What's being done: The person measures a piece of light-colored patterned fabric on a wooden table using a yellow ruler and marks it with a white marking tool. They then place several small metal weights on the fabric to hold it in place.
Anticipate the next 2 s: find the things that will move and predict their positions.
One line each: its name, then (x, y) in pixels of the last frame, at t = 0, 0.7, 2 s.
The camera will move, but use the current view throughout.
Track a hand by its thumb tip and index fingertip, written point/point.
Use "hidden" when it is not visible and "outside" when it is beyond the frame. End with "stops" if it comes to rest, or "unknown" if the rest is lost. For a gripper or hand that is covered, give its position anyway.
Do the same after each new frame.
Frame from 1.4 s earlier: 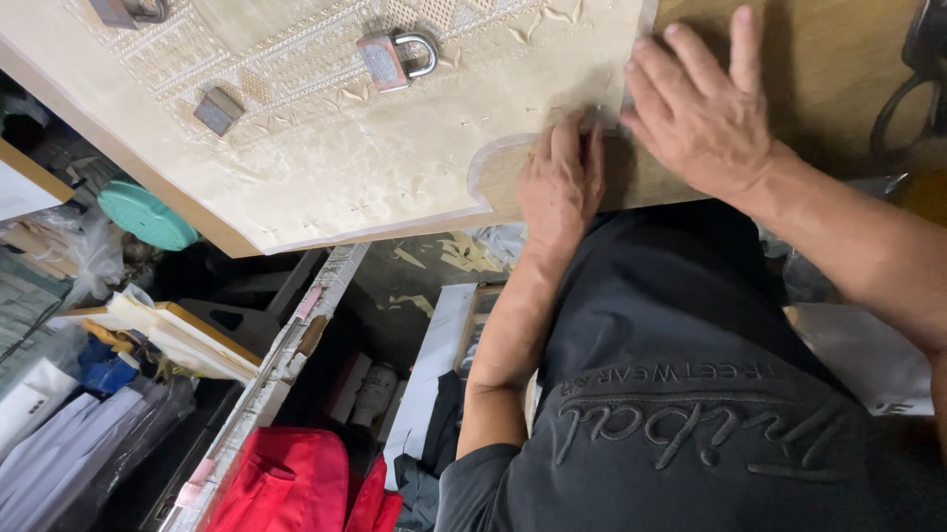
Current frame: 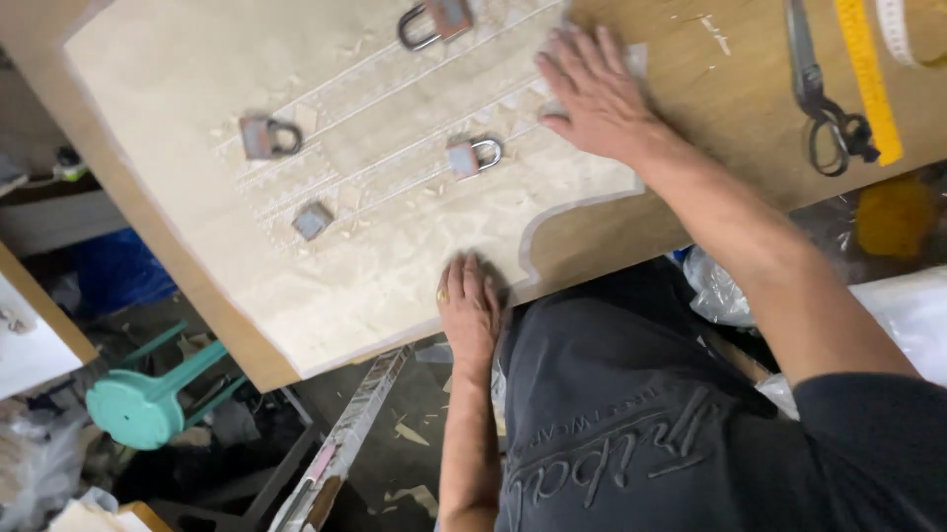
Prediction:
small sewing pin: hidden (723, 52) (630, 138)
left hand: (485, 278)/(471, 255) (581, 232)/(568, 211) (605, 152)/(600, 148)
right hand: (537, 120)/(538, 50) (739, 62)/(722, 46) (641, 131)/(625, 123)

